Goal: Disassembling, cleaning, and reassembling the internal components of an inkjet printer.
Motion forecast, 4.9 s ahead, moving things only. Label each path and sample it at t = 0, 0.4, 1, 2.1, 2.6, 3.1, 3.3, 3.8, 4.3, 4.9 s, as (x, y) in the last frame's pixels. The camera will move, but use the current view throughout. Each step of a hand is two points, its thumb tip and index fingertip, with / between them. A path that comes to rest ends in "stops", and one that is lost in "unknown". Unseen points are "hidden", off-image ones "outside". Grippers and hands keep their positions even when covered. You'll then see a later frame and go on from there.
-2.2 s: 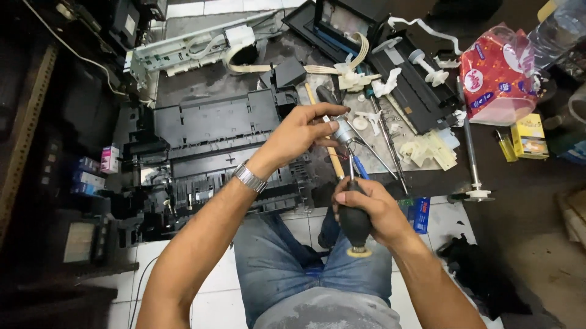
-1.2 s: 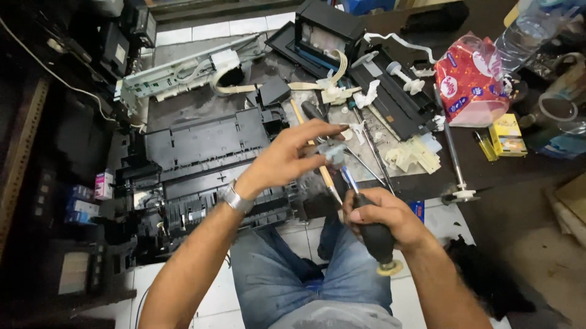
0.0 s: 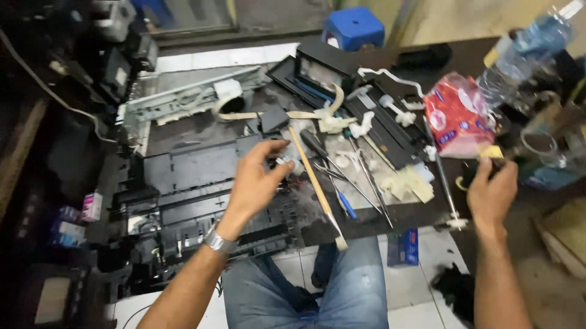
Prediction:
small silver DC motor with red wires: (288, 160) (291, 164) (354, 228) (344, 212) (343, 196) (342, 195) (350, 188) (346, 197) (340, 200) (335, 209)
left hand: (290, 167)/(286, 144) (299, 175)/(296, 153) (341, 254)/(329, 219) (284, 281)/(296, 295) (354, 237)/(316, 177) (329, 205)/(323, 181) (316, 206)/(302, 175) (364, 222)/(333, 195) (349, 213)/(331, 199) (344, 224)/(331, 202)
right hand: (485, 163)/(494, 164) (471, 205)/(505, 194) (354, 247)/(362, 213) (325, 225)/(336, 192) (334, 201)/(344, 171) (331, 195)/(346, 171) (333, 186)/(357, 168) (328, 191)/(359, 181) (325, 194)/(348, 187) (345, 219)/(341, 185)

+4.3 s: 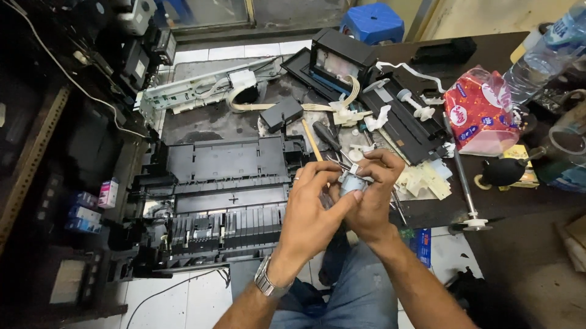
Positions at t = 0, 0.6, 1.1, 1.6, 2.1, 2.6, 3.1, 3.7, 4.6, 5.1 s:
small silver DC motor with red wires: (352, 186) (347, 194) (379, 197) (371, 208) (364, 208) (345, 189) (304, 198) (283, 157) (298, 148) (307, 147)
black plastic printer chassis: (226, 202) (226, 202) (226, 202) (226, 202) (219, 199) (211, 180) (174, 132) (164, 130) (162, 119) (166, 120)
left hand: (361, 196)/(343, 184) (356, 208)/(343, 187) (283, 268)/(269, 229) (233, 260)/(229, 245) (217, 246)/(223, 224) (198, 194)/(199, 144) (164, 144)/(161, 79) (146, 125)/(146, 78) (153, 119)/(149, 61) (158, 125)/(154, 61)
right hand: (337, 180)/(360, 173) (356, 206)/(352, 172) (386, 209)/(393, 182) (379, 223)/(384, 195) (371, 220)/(376, 196) (362, 192)/(356, 169) (317, 199)/(305, 170) (293, 172)/(288, 138) (314, 144)/(304, 136) (322, 138)/(307, 138)

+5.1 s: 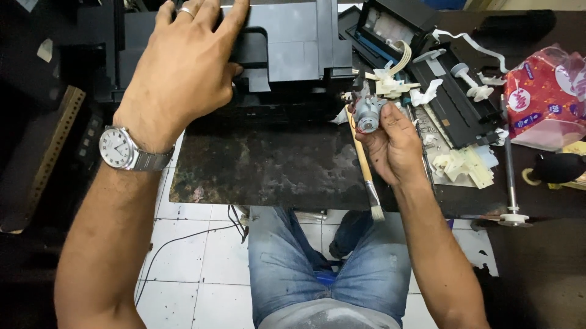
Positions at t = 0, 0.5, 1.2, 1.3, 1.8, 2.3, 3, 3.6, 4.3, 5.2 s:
small silver DC motor with red wires: (367, 115) (368, 116) (364, 115) (366, 114) (369, 118) (372, 156) (397, 176) (377, 184) (368, 189) (371, 195)
black plastic printer chassis: (233, 59) (234, 60) (235, 60) (234, 61) (239, 66) (255, 135) (261, 180) (277, 170) stops
left hand: (226, 64)/outside (225, 64)/outside (224, 64)/outside (225, 66)/outside (231, 75)/outside (243, 146)/(255, 95) (271, 228)/(280, 221) (334, 211)/(331, 182) (340, 174)/(351, 151) (359, 189)/(364, 168)
right hand: (388, 108)/(370, 106) (381, 127)/(394, 104) (356, 140)/(390, 112) (359, 135)/(390, 112) (361, 140)/(386, 112) (375, 168)/(387, 142) (415, 183)/(404, 159) (390, 198)/(393, 166) (383, 202)/(383, 181) (379, 209)/(383, 185)

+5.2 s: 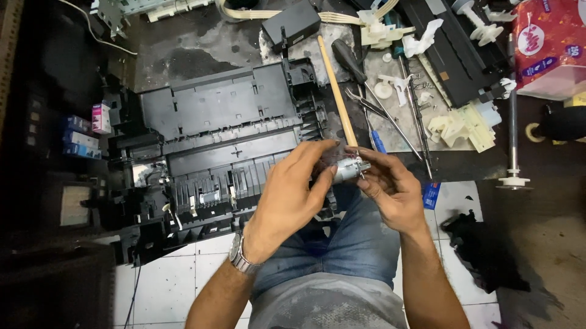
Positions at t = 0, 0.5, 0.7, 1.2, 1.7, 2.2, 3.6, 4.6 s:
left hand: (331, 169)/(337, 142) (335, 170)/(339, 141) (333, 168)/(338, 139) (337, 170)/(339, 142) (336, 169)/(337, 133) (316, 166)/(330, 142) (283, 210)/(288, 193) (286, 211)/(289, 194)
right hand: (359, 181)/(362, 152) (362, 178)/(362, 154) (363, 180)/(364, 155) (365, 178)/(371, 160) (369, 177)/(377, 162) (369, 176)/(383, 160) (358, 176)/(365, 161) (358, 175)/(363, 154)

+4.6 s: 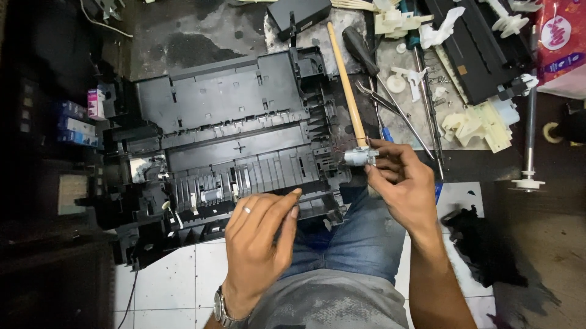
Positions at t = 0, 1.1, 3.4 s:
small silver DC motor with red wires: (359, 157) (372, 165) (335, 126)
left hand: (295, 210)/(299, 192) (265, 249)/(250, 269) unknown
right hand: (368, 172)/(375, 149) (392, 173)/(396, 157) (360, 129)/(334, 89)

